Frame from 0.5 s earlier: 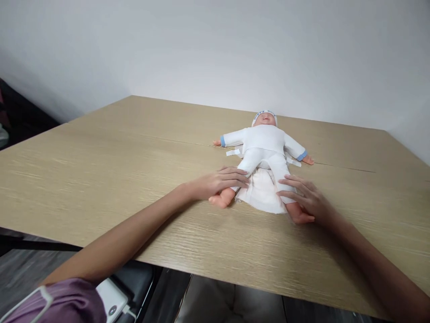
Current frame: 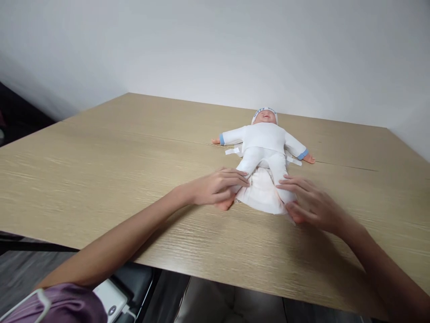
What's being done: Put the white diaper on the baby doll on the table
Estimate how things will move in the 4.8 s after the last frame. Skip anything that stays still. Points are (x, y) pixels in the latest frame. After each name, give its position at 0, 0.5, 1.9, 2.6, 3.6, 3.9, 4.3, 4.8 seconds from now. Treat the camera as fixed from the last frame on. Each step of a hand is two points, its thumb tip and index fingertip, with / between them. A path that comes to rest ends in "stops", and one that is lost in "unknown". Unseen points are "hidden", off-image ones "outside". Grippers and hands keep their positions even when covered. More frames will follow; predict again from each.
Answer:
white diaper: (261, 190) (265, 179) (266, 179) (261, 178) (262, 178) (261, 177) (262, 179) (266, 181)
left hand: (239, 196)/(253, 190) (260, 202)/(250, 187) (294, 170)/(285, 160) (285, 175)/(282, 157) (230, 163)/(225, 167) (239, 152)/(235, 161) (252, 153)/(246, 161) (253, 162)/(249, 162)
right hand: (287, 204)/(277, 190) (284, 185)/(277, 185) (296, 180)/(305, 184) (275, 157)/(280, 162) (250, 161)/(261, 161) (250, 163)/(260, 161) stops

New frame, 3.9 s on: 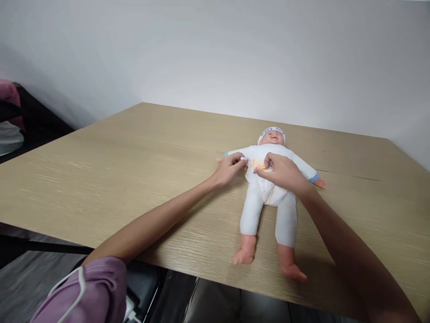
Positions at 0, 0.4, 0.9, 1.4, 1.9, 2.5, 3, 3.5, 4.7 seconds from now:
left hand: (248, 160)/(244, 168) (261, 161)/(254, 168) (262, 170)/(258, 169) (259, 172)/(260, 158) (258, 171)/(259, 160) (268, 205)/(257, 201) (267, 199)/(261, 199) (267, 199)/(260, 200) unknown
right hand: (258, 170)/(267, 168) (259, 170)/(265, 170) (257, 170)/(266, 171) (266, 164)/(275, 169) (270, 166)/(279, 165) (280, 205)/(281, 208) (273, 209)/(273, 201) (273, 203)/(276, 199) (279, 196)/(281, 198)

